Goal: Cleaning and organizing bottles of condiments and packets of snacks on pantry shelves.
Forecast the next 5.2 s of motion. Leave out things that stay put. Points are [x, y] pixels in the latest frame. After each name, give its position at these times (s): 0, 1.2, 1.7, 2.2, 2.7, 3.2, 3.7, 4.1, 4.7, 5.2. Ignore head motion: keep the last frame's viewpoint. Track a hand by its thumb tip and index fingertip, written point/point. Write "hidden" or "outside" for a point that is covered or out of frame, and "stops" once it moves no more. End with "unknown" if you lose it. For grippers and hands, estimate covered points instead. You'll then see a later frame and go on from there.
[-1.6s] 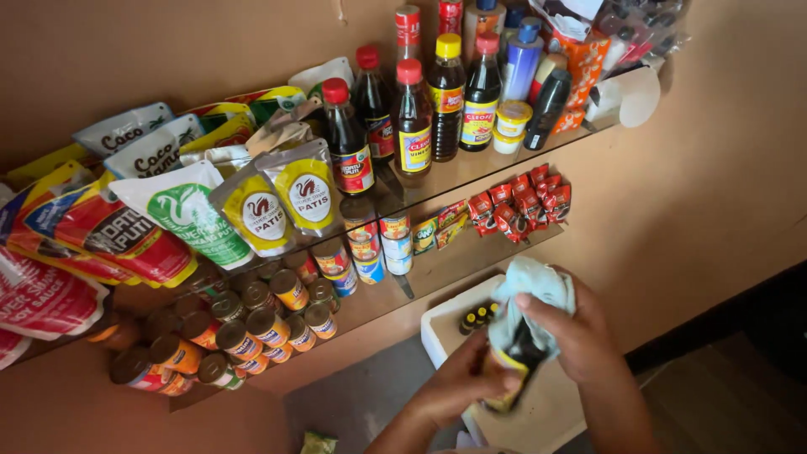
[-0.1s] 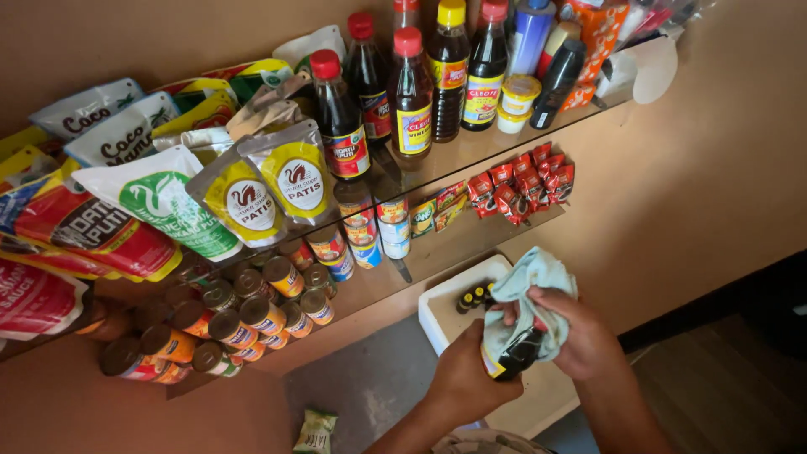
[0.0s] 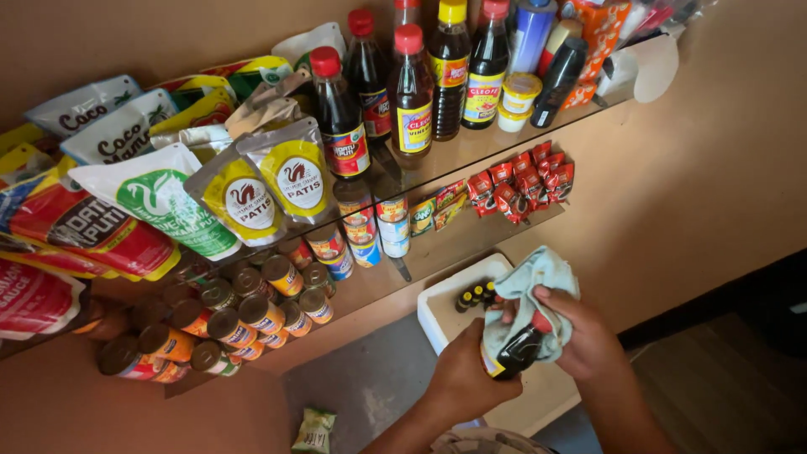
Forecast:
light blue cleaning cloth: [535, 296] [521, 274] [536, 259] [546, 257] [547, 280] [550, 280] [564, 284] [549, 289] [556, 92] [506, 62]
red-capped Cleofe soy sauce bottle: [517, 349] [503, 332] [508, 326] [515, 324] [515, 313] [517, 319] [529, 327] [518, 314] [512, 137] [487, 107]
left hand: [521, 376]/[496, 334] [534, 369]/[514, 335] [531, 363]/[515, 330] [531, 366]/[521, 352] [536, 351]/[499, 318] [544, 349]/[535, 354] [535, 342]/[541, 364] [542, 347]/[502, 318] [521, 181]/[474, 131] [483, 148]/[461, 114]
right hand: [537, 291]/[510, 294] [507, 289]/[511, 270] [519, 282]/[515, 251] [542, 269]/[530, 256] [531, 301]/[520, 284] [526, 317]/[517, 285] [607, 260]/[522, 251] [537, 289]/[526, 272] [517, 125]/[543, 65] [476, 95]/[499, 43]

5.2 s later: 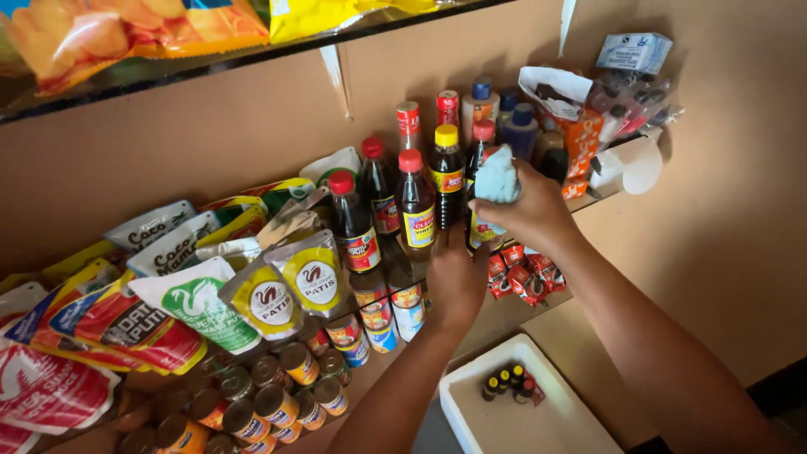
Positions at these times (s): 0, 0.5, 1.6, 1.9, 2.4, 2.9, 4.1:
light blue cleaning cloth: [496, 177] [516, 166] [499, 237] [493, 227] [491, 226] [525, 188] [385, 168]
red-capped Cleofe soy sauce bottle: [484, 212] [482, 205] [483, 197] [483, 197] [483, 197] [483, 197] [398, 219]
red-capped Cleofe vinegar bottle: [416, 207] [416, 207] [416, 207] [416, 198] [414, 200] [419, 212] [387, 289]
left hand: [486, 243]/[464, 216] [482, 240]/[458, 213] [482, 244]/[457, 216] [436, 225]/[406, 210] [436, 225]/[385, 198] [437, 239]/[388, 218] [408, 298]/[358, 279]
right hand: [473, 203]/[489, 162] [493, 180]/[509, 168] [499, 253]/[507, 220] [478, 242]/[505, 216] [469, 239]/[500, 209] [501, 201]/[540, 170] [379, 187]/[403, 159]

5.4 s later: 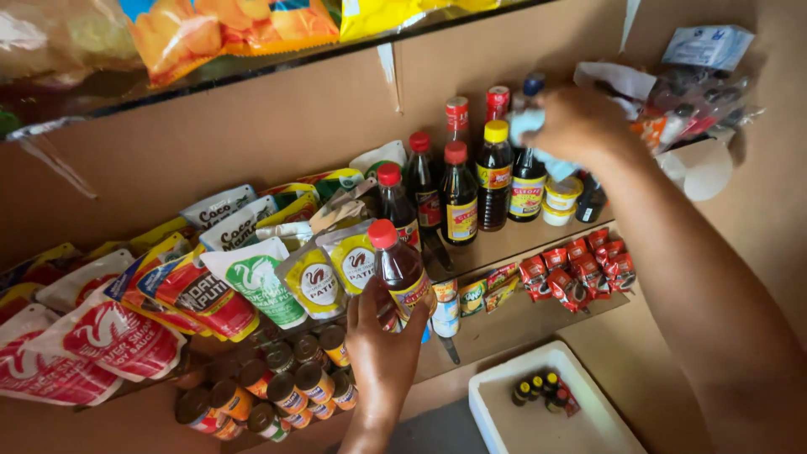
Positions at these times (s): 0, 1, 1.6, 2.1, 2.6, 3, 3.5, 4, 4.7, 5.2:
light blue cleaning cloth: [535, 136] [542, 91] [500, 122] [423, 184] [472, 172] [557, 256] [624, 185] [588, 244] [578, 242] [579, 241]
red-capped Cleofe soy sauce bottle: [527, 183] [531, 146] [476, 198] [436, 232] [439, 226] stops
red-capped Cleofe vinegar bottle: [403, 277] [414, 280] [404, 282] [395, 284] [414, 278] [505, 256] [530, 202] [535, 191] [536, 181] [530, 177]
left hand: [424, 301]/[382, 276] [437, 304]/[395, 279] [424, 310]/[384, 281] [419, 307]/[377, 283] [435, 305]/[399, 281] [512, 291]/[478, 240] [533, 230]/[503, 192] [545, 226]/[509, 201] [538, 209]/[516, 192] [525, 220]/[521, 205]
right hand: [523, 137]/[535, 107] [536, 98]/[565, 64] [489, 131]/[503, 88] [423, 201]/[428, 170] [462, 172]/[456, 135] [524, 269]/[541, 224] [604, 195]/[600, 168] [576, 242]/[578, 220] [567, 243]/[569, 220] [565, 244]/[565, 223]

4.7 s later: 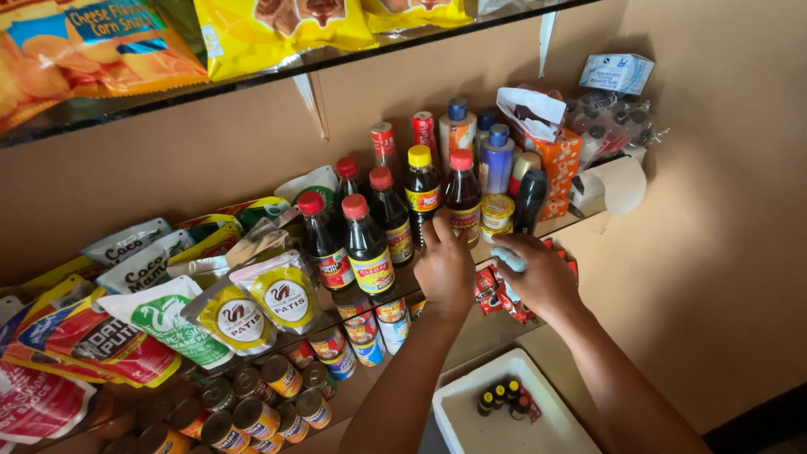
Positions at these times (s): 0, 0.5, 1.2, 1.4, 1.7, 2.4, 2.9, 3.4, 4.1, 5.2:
light blue cleaning cloth: [507, 261] [507, 261] [507, 263] [513, 266] [520, 273] [542, 292] [604, 398] outside [549, 441] outside
red Crispy Fry packet: [532, 409] [532, 409] [532, 409] [532, 409] [532, 409] [532, 409] [532, 409] [532, 409] [532, 409] outside
left hand: [467, 230]/[444, 214] [457, 240]/[451, 227] [448, 232]/[437, 216] [445, 233]/[437, 213] [441, 237]/[434, 210] [442, 247]/[443, 234] [440, 433]/[452, 411] outside outside outside
right hand: [497, 262]/[497, 239] [494, 264]/[493, 242] [497, 266]/[497, 245] [502, 267]/[502, 245] [509, 271]/[509, 248] [526, 288]/[529, 264] [585, 380]/[589, 367] outside [548, 434]/[555, 419] [543, 439]/[539, 428]

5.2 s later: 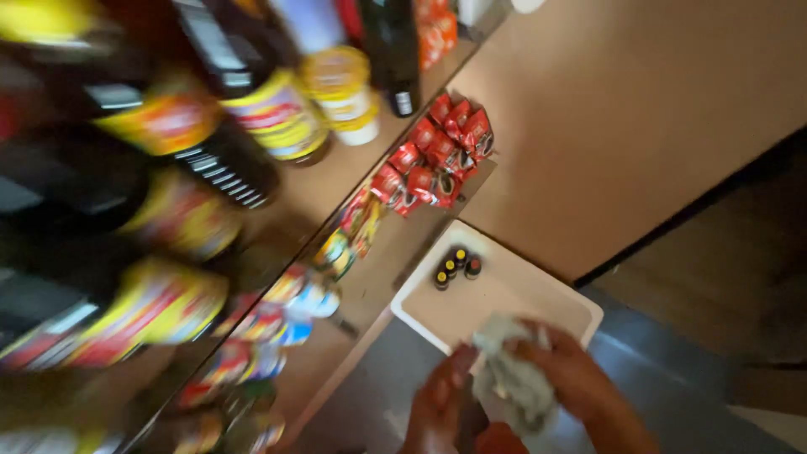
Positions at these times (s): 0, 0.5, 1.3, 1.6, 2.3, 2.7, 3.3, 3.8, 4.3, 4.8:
light blue cleaning cloth: [514, 372] [381, 443] [493, 419] [507, 363] [479, 445] [498, 407] [515, 404] [496, 431] [510, 419] [503, 415]
red Crispy Fry packet: [485, 378] [399, 340] [426, 399] [415, 382] [419, 360] [423, 367] [446, 372] [434, 362] [447, 366] [478, 411]
left hand: [430, 442]/[439, 414] [386, 440]/[416, 397] outside/[435, 453] outside/[411, 421] [435, 441]/[424, 405] [440, 444]/[422, 408] outside/[435, 418] [441, 443]/[433, 405] outside/[459, 418] outside/[480, 434]
right hand: [515, 343]/[505, 327] outside/[395, 431] [461, 433]/[454, 396] [506, 347]/[490, 341] [464, 416]/[448, 389] [495, 372]/[482, 352] [499, 416]/[487, 375] [489, 428]/[481, 397] [499, 407]/[487, 380] outside/[492, 387]

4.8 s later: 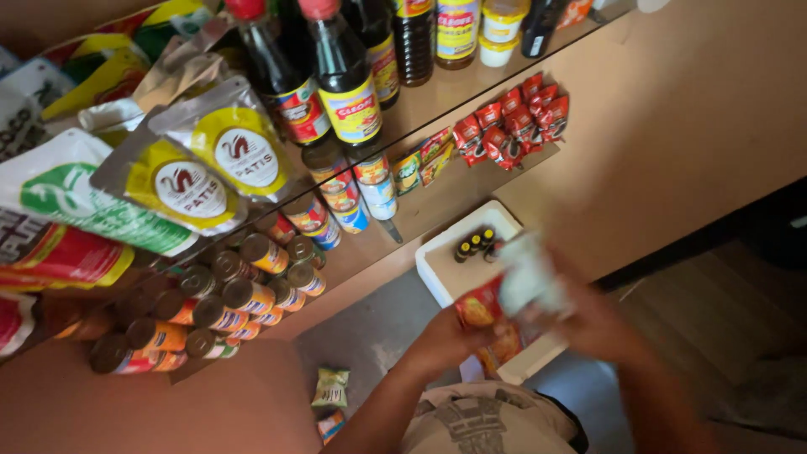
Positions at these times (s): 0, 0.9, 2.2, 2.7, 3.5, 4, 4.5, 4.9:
light blue cleaning cloth: [531, 280] [516, 280] [536, 303] [530, 289] [517, 312] [507, 320] [475, 338] [496, 331]
red Crispy Fry packet: [489, 322] [478, 312] [488, 286] [475, 302] [454, 285] [454, 281] [438, 273] [457, 276]
left hand: [498, 329]/[498, 311] [472, 317]/[476, 311] [469, 306]/[473, 293] [487, 321]/[484, 295] [469, 299]/[459, 275] [473, 296]/[458, 273] [457, 286]/[447, 271] [474, 291]/[464, 272]
right hand: [529, 311]/[529, 260] [524, 283]/[520, 258] [517, 299]/[515, 283] [516, 291]/[521, 283] [510, 297]/[506, 282] [501, 300]/[497, 290] [488, 312]/[466, 312] [502, 304]/[494, 302]

